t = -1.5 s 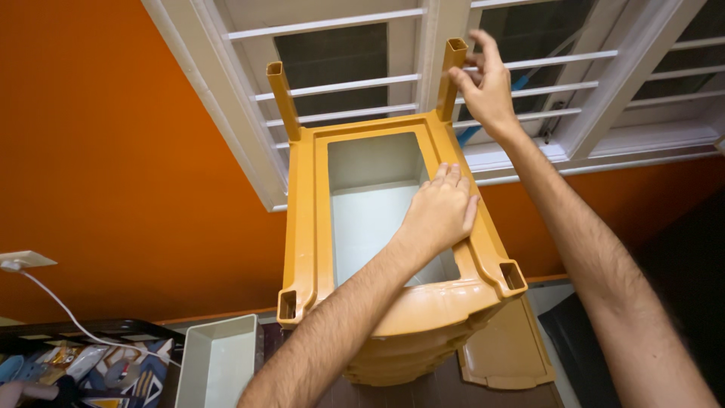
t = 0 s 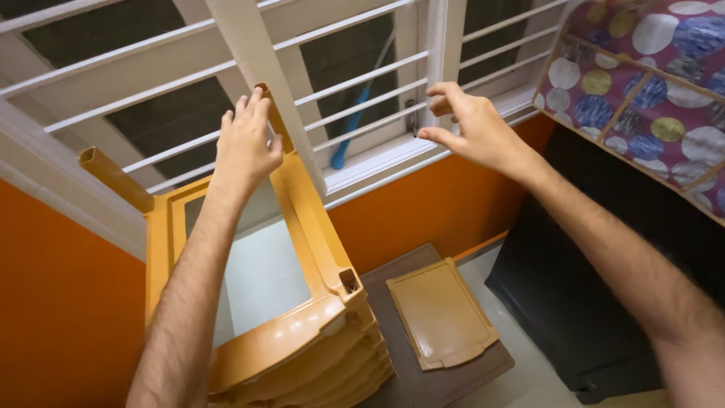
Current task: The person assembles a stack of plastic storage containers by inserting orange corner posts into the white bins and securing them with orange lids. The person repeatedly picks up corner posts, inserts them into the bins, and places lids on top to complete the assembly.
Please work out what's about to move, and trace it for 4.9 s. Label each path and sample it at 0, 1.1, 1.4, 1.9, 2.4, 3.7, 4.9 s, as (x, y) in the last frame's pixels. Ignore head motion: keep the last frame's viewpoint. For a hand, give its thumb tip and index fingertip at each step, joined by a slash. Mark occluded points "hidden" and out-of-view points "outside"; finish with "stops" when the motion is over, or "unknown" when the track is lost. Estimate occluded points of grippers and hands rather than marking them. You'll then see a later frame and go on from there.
orange plastic corner post: hidden outside outside outside outside (53, 352) (95, 351)
left hand: (276, 139)/(266, 100) (639, 111)/(649, 89) outside outside outside (47, 370)/(51, 297) (120, 367)/(106, 321)
right hand: (420, 135)/(432, 93) outside outside outside outside (115, 344)/(97, 342) (142, 387)/(136, 346)

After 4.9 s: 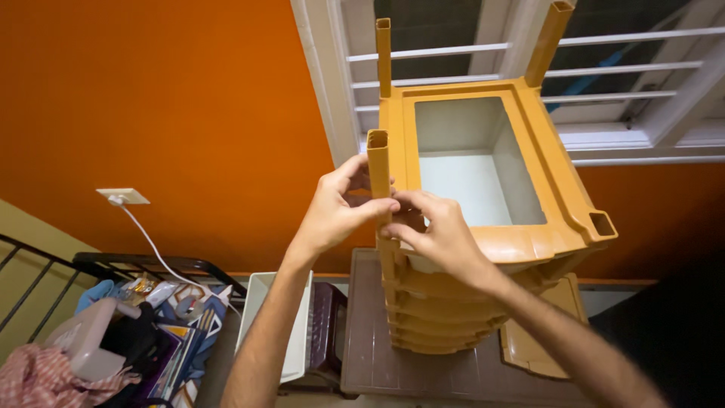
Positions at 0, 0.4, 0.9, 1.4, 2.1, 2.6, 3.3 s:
left hand: (392, 205)/(387, 162) (398, 192)/(384, 167) (413, 173)/(379, 165) (399, 194)/(381, 179) (402, 198)/(382, 194) (403, 194)/(385, 191) (400, 205)/(389, 183)
right hand: (386, 231)/(390, 196) (389, 235)/(394, 207) (395, 227)/(396, 200) (399, 225)/(393, 204) (395, 235)/(390, 207) (395, 228)/(393, 201) (393, 240)/(388, 218)

